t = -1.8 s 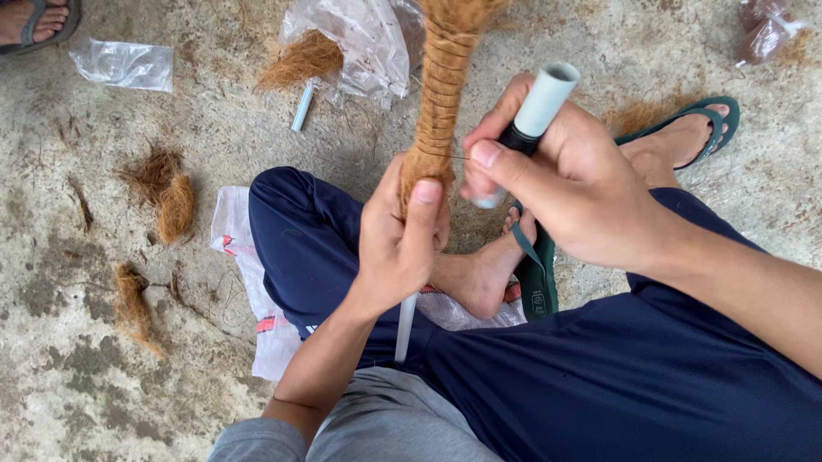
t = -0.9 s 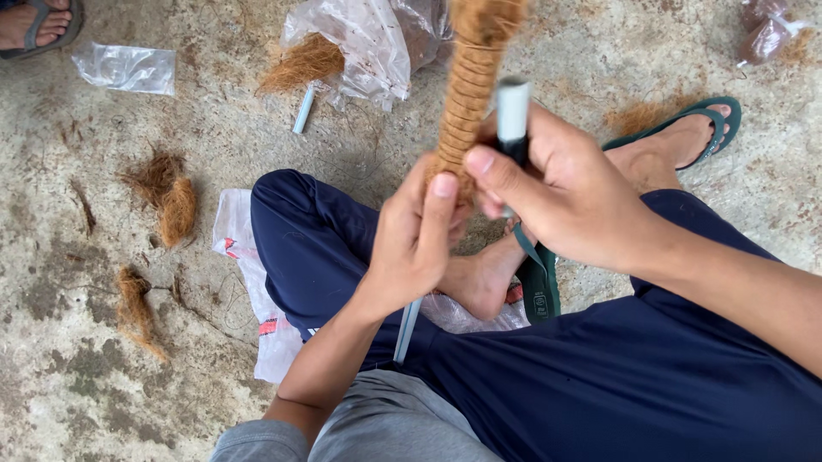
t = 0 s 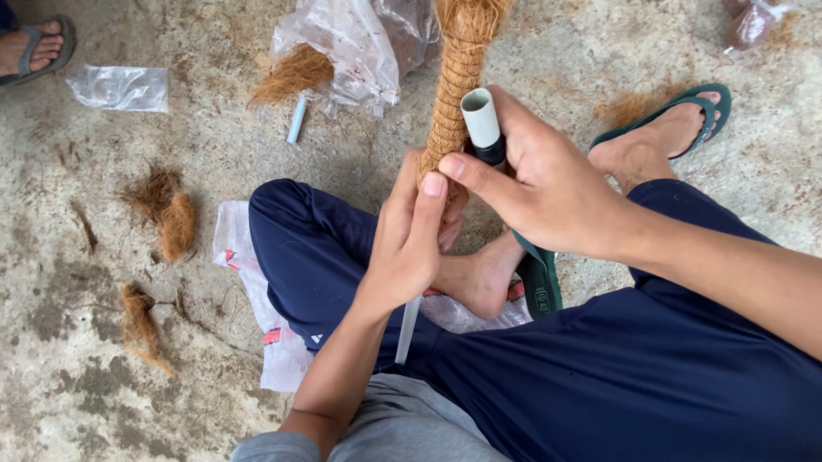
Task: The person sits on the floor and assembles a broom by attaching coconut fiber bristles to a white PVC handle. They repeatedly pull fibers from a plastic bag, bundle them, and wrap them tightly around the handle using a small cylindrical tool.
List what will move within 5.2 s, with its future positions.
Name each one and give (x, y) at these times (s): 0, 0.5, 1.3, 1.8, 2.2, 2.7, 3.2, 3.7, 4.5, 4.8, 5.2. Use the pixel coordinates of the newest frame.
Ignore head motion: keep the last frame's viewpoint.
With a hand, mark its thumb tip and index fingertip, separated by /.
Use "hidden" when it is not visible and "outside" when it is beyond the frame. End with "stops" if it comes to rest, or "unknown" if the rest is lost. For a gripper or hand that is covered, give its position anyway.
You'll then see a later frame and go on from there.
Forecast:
white PVC handle wrapped in coconut fiber: (443, 141) (440, 146) (470, 152) (463, 154) (460, 164) (465, 157) (453, 159) (462, 150) (461, 149) (468, 152) (471, 153)
short pipe spool with black thread: (485, 132) (512, 130) (532, 109) (525, 116) (520, 122) (524, 122) (508, 129) (518, 116) (525, 73) (539, 67) (542, 69)
left hand: (434, 174)/(457, 180) (424, 167)/(455, 181) (454, 192)/(437, 172) (463, 196)/(430, 164) (429, 176)/(437, 177) (474, 198)/(471, 171) (462, 180)/(484, 169) (445, 156)/(477, 187) (423, 194)/(462, 228) (436, 183)/(465, 223) (459, 206)/(462, 237)
right hand: (449, 163)/(440, 129) (480, 169)/(475, 153) (488, 147)/(458, 114) (482, 150)/(449, 116) (478, 160)/(446, 125) (481, 161)/(447, 131) (484, 170)/(448, 141) (484, 157)/(445, 131) (491, 123)/(461, 98) (502, 111)/(469, 86) (507, 111)/(474, 90)

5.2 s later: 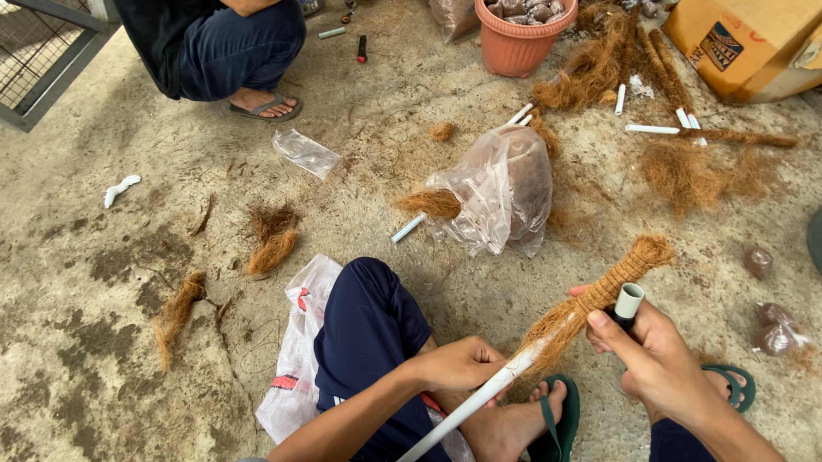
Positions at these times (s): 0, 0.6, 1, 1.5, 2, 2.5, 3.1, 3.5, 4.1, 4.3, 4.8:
left hand: (515, 369)/(503, 397) (489, 385)/(496, 389) (493, 350)/(500, 352) (486, 329)/(491, 331) (480, 322)/(486, 326) (480, 324)/(487, 328) (473, 340)/(482, 347) stops

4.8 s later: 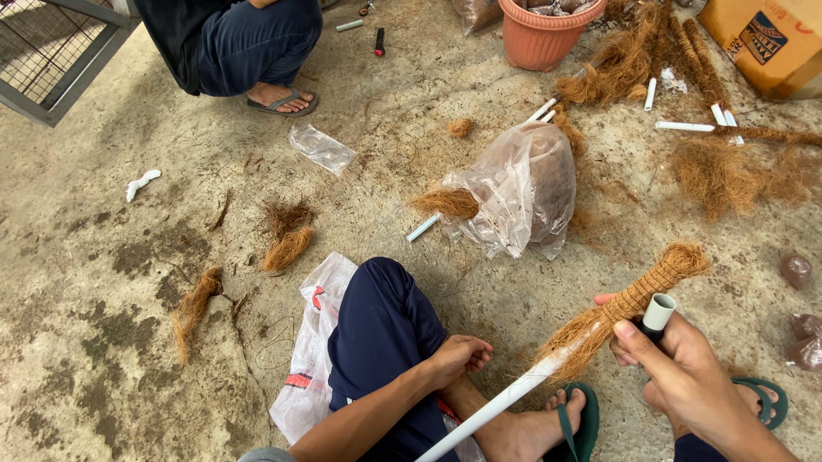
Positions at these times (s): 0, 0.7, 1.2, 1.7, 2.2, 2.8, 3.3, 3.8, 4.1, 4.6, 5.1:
short pipe spool with black thread: (656, 317) (655, 317) (656, 318) (655, 318) (655, 318) (656, 318) (657, 318) (658, 317) (659, 317) (667, 320) (622, 321)
left hand: (480, 347)/(490, 351) (481, 346)/(490, 351) (481, 346)/(490, 351) (480, 347)/(491, 352) (480, 347)/(490, 351) (481, 346)/(490, 351) (481, 344)/(491, 350) (481, 344)/(490, 349) (482, 343)/(491, 349) (485, 346)/(494, 352) (475, 307)/(485, 311)
right hand: (624, 327)/(598, 303) (624, 326)/(598, 305) (625, 326)/(600, 304) (623, 326)/(598, 304) (623, 326)/(598, 305) (625, 326)/(598, 305) (625, 326)/(601, 303) (625, 326)/(601, 304) (625, 327)/(600, 302) (634, 330)/(608, 307) (598, 335)/(578, 309)

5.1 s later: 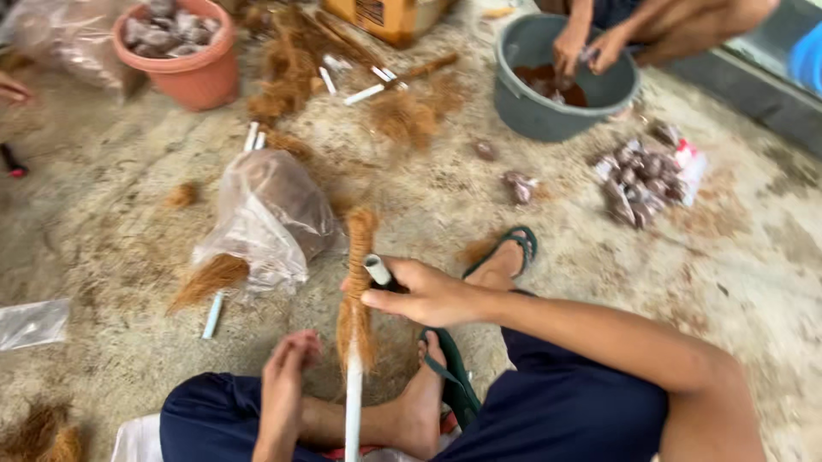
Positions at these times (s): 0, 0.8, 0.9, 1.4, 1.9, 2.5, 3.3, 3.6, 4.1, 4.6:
white PVC handle wrapped in coconut fiber: (356, 327) (378, 317) (382, 317) (360, 315) (338, 305) (340, 321) (335, 312) (331, 314) (341, 307) (334, 313)
short pipe spool with black thread: (381, 275) (413, 270) (414, 269) (393, 287) (390, 274) (374, 292) (382, 286) (372, 287) (371, 283) (373, 294)
left hand: (301, 341)/(315, 335) (369, 324)/(378, 313) (359, 326)/(376, 321) (367, 329)/(360, 302) (345, 311)/(350, 319) (327, 328)/(353, 355) (331, 322)/(351, 326) (313, 320)/(346, 344) (348, 322)/(354, 318) (323, 325)/(348, 337)
right hand: (371, 300)/(350, 290) (400, 294)/(381, 285) (399, 293)/(380, 284) (380, 312)/(360, 303) (370, 295)/(370, 289) (352, 316)/(346, 302) (358, 309)/(362, 305) (346, 311)/(338, 290) (357, 307)/(345, 295) (352, 319)/(356, 314)

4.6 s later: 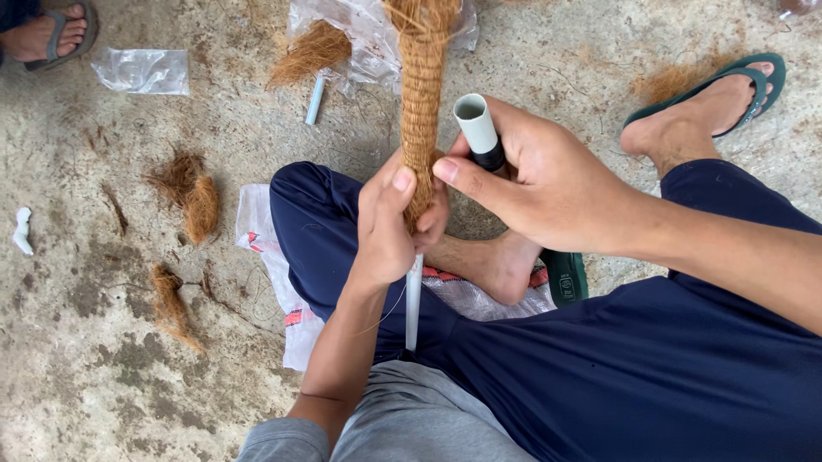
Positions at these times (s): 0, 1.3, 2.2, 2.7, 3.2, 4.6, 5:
white PVC handle wrapped in coconut fiber: (417, 154) (410, 162) (438, 154) (457, 168) (466, 159) (484, 152) (486, 154)
short pipe spool with black thread: (480, 135) (497, 132) (502, 112) (513, 111) (533, 93) (546, 81) (551, 81)
loose bundle of coconut fiber: (312, 51) (312, 51) (312, 51) (312, 51) (312, 51) (345, 76) (355, 80)
left hand: (400, 168)/(436, 183) (381, 162)/(425, 205) (440, 181)/(460, 175) (441, 208)/(471, 213) (304, 79)/(301, 80) (316, 45)/(307, 39) (334, 62)/(320, 63)
right hand: (442, 172)/(449, 162) (453, 180)/(449, 159) (449, 160)/(451, 138) (463, 143)/(480, 134) (490, 123)/(502, 131) (507, 109)/(528, 115) (511, 109)/(528, 114)

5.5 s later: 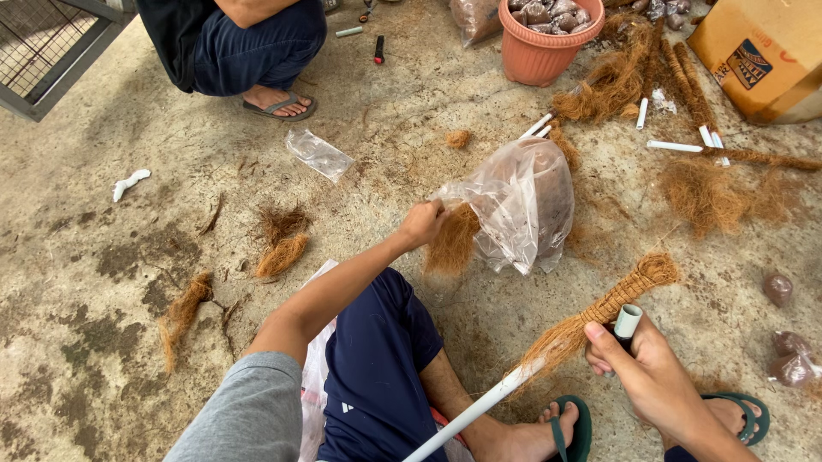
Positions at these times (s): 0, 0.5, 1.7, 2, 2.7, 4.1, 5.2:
white PVC handle wrapped in coconut fiber: (560, 341) (557, 344) (549, 343) (545, 345) (545, 350) (720, 375) (695, 434)
short pipe spool with black thread: (625, 326) (624, 329) (617, 330) (611, 328) (608, 338) hidden hidden
loose bundle of coconut fiber: (452, 237) (448, 240) (469, 205) (476, 200) hidden (427, 261) (403, 276)
left hand: (446, 212)/(442, 219) (450, 208)/(441, 212) (470, 158)/(470, 142) (477, 141)/(479, 131) unknown
right hand: (593, 325)/(600, 338) (590, 327)/(597, 341) (586, 331)/(589, 339) (578, 330)/(586, 343) (578, 335)/(585, 346) (722, 372)/(724, 379) (751, 404)/(756, 399)

